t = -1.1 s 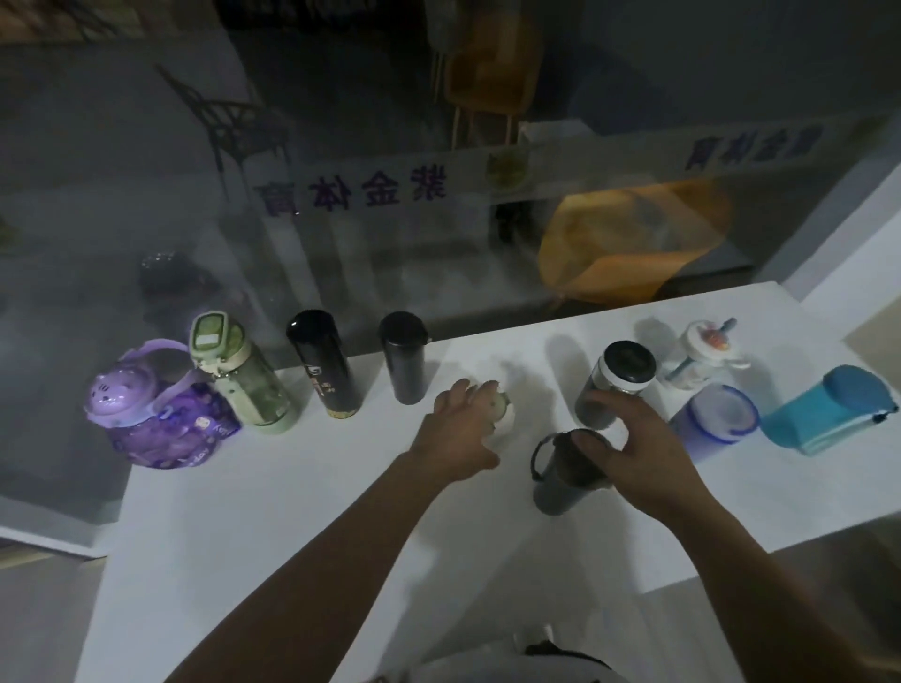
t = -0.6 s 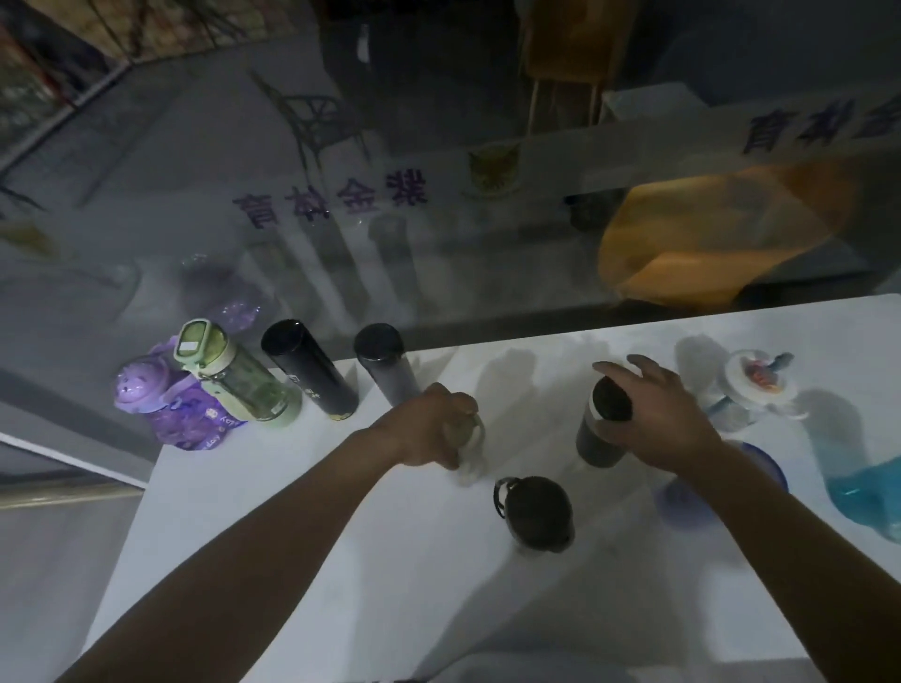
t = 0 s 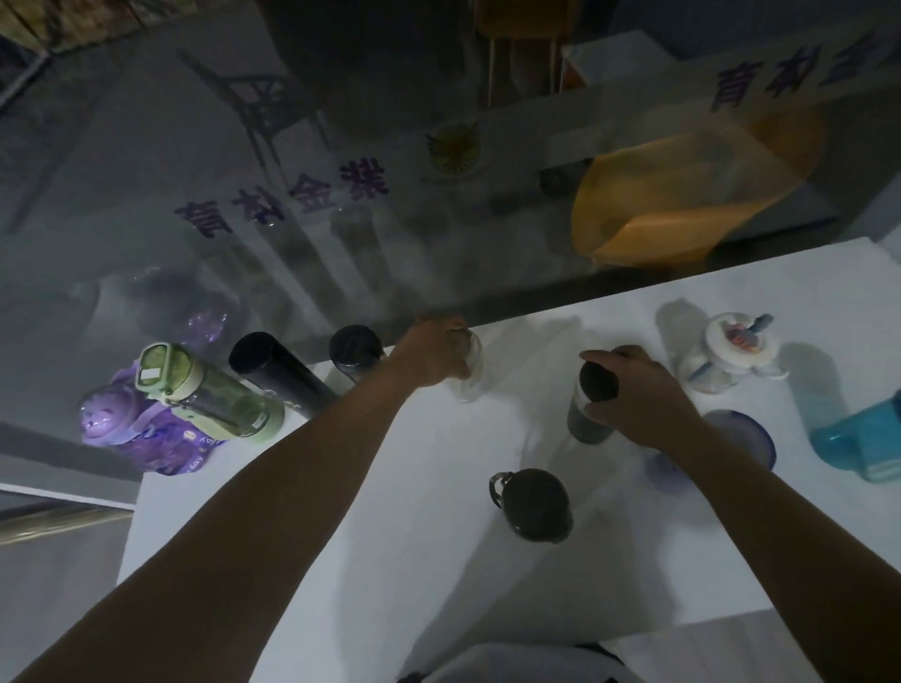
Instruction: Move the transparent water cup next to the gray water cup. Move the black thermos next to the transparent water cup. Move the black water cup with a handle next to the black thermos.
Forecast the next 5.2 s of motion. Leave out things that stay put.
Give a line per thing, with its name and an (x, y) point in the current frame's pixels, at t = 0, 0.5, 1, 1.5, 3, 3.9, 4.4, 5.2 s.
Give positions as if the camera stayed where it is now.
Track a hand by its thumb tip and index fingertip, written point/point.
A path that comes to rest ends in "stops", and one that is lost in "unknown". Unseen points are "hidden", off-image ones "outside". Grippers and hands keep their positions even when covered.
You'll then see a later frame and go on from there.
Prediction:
transparent cup with cream lid: (467, 365) (462, 361) (453, 352) stops
black thermos with silver band: (593, 401) (589, 402) (591, 400) (550, 358) (531, 331) stops
black cup with loop handle: (535, 506) (535, 506) (535, 506) (535, 506) (535, 506) (590, 441) (625, 317) (636, 315)
white cup with straw: (732, 352) (732, 352) (732, 352) (732, 352) (732, 352) (732, 352) (713, 351) (708, 355)
purple cup with clear lid: (718, 449) (718, 449) (718, 449) (718, 449) (681, 465) (720, 450) stops
left hand: (469, 373)/(465, 334) (465, 364)/(462, 311) (456, 384)/(436, 325) (433, 546)/(400, 493) (507, 575)/(505, 458) (610, 451)/(617, 378) (654, 326)/(653, 275) (659, 322)/(658, 270)
right hand: (588, 406)/(589, 360) (582, 407)/(585, 357) (585, 414)/(588, 358) (544, 363)/(541, 312) (625, 480)/(654, 440) (767, 352)/(787, 308) (719, 358)/(745, 294) (717, 359)/(753, 285)

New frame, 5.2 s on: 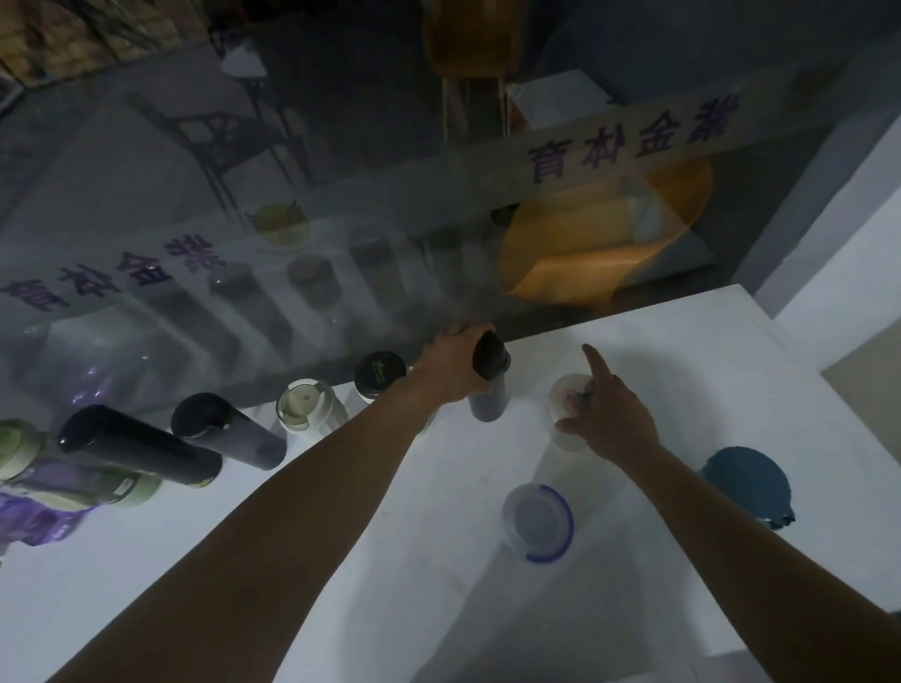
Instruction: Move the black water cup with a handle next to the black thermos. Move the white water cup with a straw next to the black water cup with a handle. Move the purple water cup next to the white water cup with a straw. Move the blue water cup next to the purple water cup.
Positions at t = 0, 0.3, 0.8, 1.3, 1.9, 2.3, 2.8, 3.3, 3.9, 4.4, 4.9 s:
white cup with straw: (572, 408) (577, 414) (574, 410) (574, 410) (574, 410) (574, 410) (584, 399) (578, 360) stops
purple cup with clear lid: (536, 522) (536, 522) (522, 526) (626, 424) (683, 327) (685, 331) (692, 330) stops
blue water bottle: (746, 487) (746, 487) (746, 487) (746, 487) (746, 487) (746, 487) (746, 487) (723, 487) (717, 493) (754, 467) (781, 318)
left hand: (492, 388)/(495, 334) (483, 390)/(482, 317) (472, 513)/(448, 454) (509, 518)/(486, 457) (577, 507)/(526, 458) (597, 493)/(536, 439) (641, 428)/(577, 373) (629, 389)/(572, 350) (613, 424)/(566, 378) (580, 517)/(541, 459) (587, 536)/(554, 475)
right hand: (552, 422)/(586, 347) (545, 442)/(572, 400) (505, 553)/(510, 475) (633, 430)/(626, 344) (692, 337)/(693, 279) (682, 338)/(694, 284) (735, 377)/(768, 331) (721, 508)/(745, 435) (707, 520)/(742, 451) (772, 466)/(789, 420) (794, 317)/(803, 278)

